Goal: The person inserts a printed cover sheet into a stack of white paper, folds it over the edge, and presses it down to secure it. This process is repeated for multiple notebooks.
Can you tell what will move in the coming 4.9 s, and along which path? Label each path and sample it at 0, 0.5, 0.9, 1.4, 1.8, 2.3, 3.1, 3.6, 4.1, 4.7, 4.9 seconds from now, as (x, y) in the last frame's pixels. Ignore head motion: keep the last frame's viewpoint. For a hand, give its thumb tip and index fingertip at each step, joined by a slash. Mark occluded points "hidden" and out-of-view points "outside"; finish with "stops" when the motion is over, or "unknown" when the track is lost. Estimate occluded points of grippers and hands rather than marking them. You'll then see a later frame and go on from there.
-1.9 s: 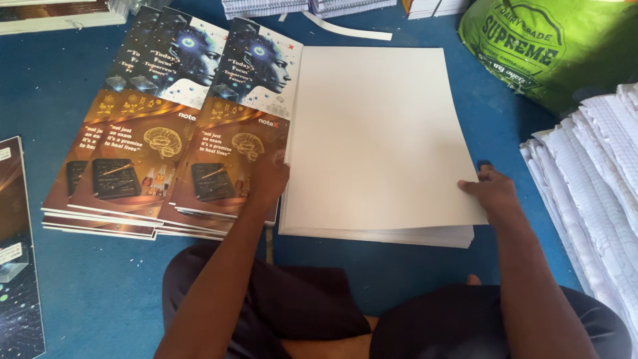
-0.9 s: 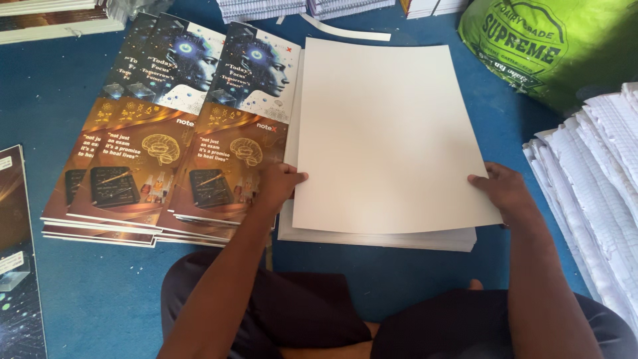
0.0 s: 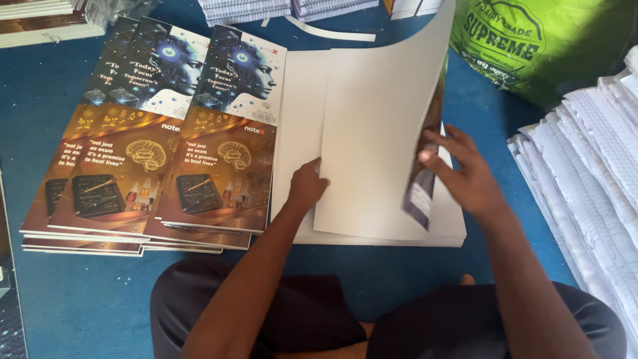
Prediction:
printed cover sheet with white back: (384, 140) (393, 130) (379, 126) (370, 127) (370, 128) (366, 134) stops
left hand: (327, 182)/(317, 159) (326, 186)/(322, 169) (348, 147)/(340, 157) (344, 149)/(336, 157) (343, 148)/(326, 146) (336, 155)/(320, 153) (328, 155)/(320, 152) (326, 150)/(328, 140) (347, 157)/(345, 144) (356, 150)/(352, 137) (357, 145)/(357, 134)
right hand: (423, 158)/(427, 135) (374, 186)/(372, 159) (356, 193)/(352, 170) (372, 136)/(386, 103) (374, 125)/(397, 97) (364, 133)/(387, 104) (360, 137)/(381, 106) (358, 139)/(380, 108) (358, 137)/(379, 111) (361, 146)/(380, 118) (362, 149)/(380, 120)

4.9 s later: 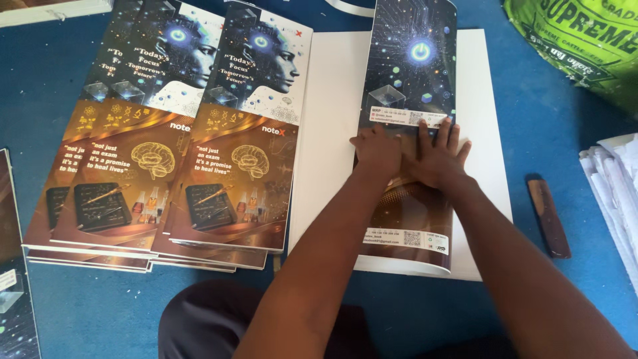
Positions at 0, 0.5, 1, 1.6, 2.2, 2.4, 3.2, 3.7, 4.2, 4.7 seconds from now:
flat brown creasing tool: (548, 215) (548, 215) (551, 214) (487, 160) (463, 152) (458, 132) (472, 64) (468, 31) (465, 36) (459, 87)
left hand: (395, 151)/(395, 136) (393, 154)/(390, 138) (390, 167)/(394, 139) (390, 182)/(399, 136) (388, 182)/(399, 135) (388, 184)/(400, 135) (394, 179)/(403, 130) stops
right hand: (401, 156)/(424, 121) (501, 166)/(510, 143) (543, 213)/(561, 191) (487, 163)/(475, 137) (461, 159)/(454, 135) (461, 142)/(456, 117) (477, 81)/(477, 57) (472, 50)/(475, 28) (469, 54)/(471, 33) (462, 104)/(459, 78)

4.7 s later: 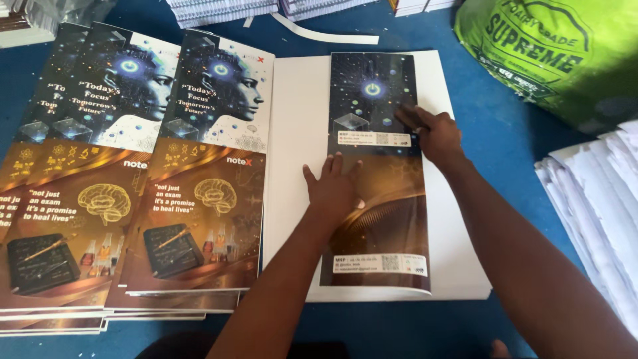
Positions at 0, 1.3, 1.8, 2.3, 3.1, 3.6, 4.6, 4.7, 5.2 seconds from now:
printed cover sheet with white back: (376, 162) (372, 147) (373, 143) (373, 147) (375, 148) (372, 153) (375, 167) (373, 164) (352, 167)
flat brown creasing tool: (416, 122) (421, 178) (423, 210) (425, 247) (463, 227) (500, 216) (507, 226) stops
left hand: (361, 208)/(358, 162) (362, 192)/(355, 149) (363, 191)/(356, 149) (362, 189)/(355, 147) (361, 190)/(354, 147) (357, 197)/(350, 154) (441, 238)/(389, 188) (438, 241)/(390, 185) (392, 225)/(375, 180)
right hand: (421, 131)/(416, 107) (427, 185)/(418, 162) (433, 217)/(419, 196) (436, 253)/(418, 236) (473, 230)/(457, 209) (508, 216)/(510, 202) (454, 207)/(420, 209) (459, 207)/(417, 208) (439, 228)/(422, 228)

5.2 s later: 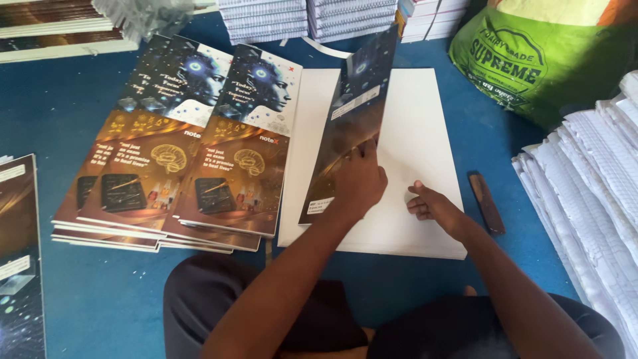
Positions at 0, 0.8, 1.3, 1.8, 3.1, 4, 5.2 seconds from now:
printed cover sheet with white back: (351, 125) (250, 125) (246, 132) (244, 127) stops
printed cover sheet with white back: (404, 155) (404, 155) (404, 155) (364, 158) (371, 153) (396, 153) (376, 143)
left hand: (378, 168)/(367, 134) (223, 143)/(214, 119) (208, 163)/(193, 144) (289, 186)/(285, 171) (304, 192)/(286, 177) (315, 185)/(310, 164) (319, 187)/(319, 179)
right hand: (417, 181)/(409, 192) (410, 191)/(407, 200) (407, 199)/(413, 193) (434, 204)/(458, 209) (457, 185)/(462, 184) (478, 167)/(478, 168) (376, 175)/(379, 134)

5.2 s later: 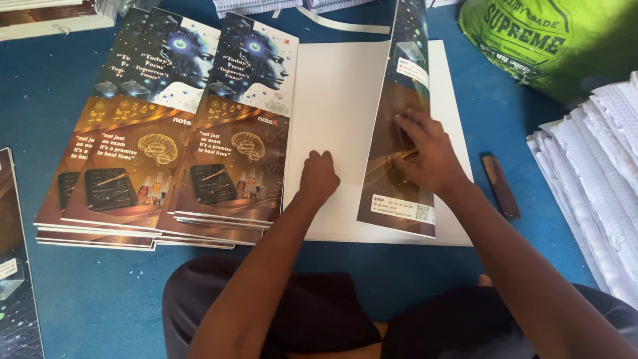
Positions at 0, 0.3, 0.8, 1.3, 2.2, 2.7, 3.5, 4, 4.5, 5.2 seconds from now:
printed cover sheet with white back: (397, 128) (385, 121) (379, 119) (375, 119) (375, 126) stops
left hand: (328, 175)/(327, 166) (332, 172)/(334, 152) (354, 146)/(341, 161) (350, 150)/(327, 145) (340, 148)/(325, 144) (336, 150)/(326, 144) (358, 166)/(349, 137) (363, 149)/(357, 133) (357, 168)/(356, 131) (358, 169)/(357, 127)
right hand: (394, 163)/(398, 117) (373, 172)/(391, 111) (359, 164)/(377, 117) (377, 127)/(395, 95) (373, 136)/(388, 103) (372, 138)/(389, 107) (371, 142)/(385, 114) (362, 151)/(387, 117) (416, 134)/(421, 117) (497, 196)/(521, 181)

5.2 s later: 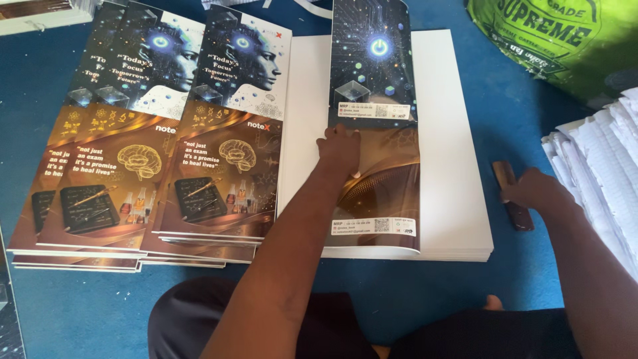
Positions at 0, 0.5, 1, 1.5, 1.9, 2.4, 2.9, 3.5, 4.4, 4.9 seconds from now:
flat brown creasing tool: (512, 195) (459, 138) (411, 145) (412, 108) (416, 77) (417, 46) (410, 25) (408, 46) (411, 124) (414, 166)
right hand: (503, 200)/(528, 184) (460, 149)/(457, 132) (420, 158)/(410, 135) (420, 123)/(416, 99) (423, 95)/(423, 72) (426, 67)/(428, 47) (418, 43)/(419, 25) (414, 66)/(417, 48) (419, 136)/(412, 116) (425, 173)/(413, 154)

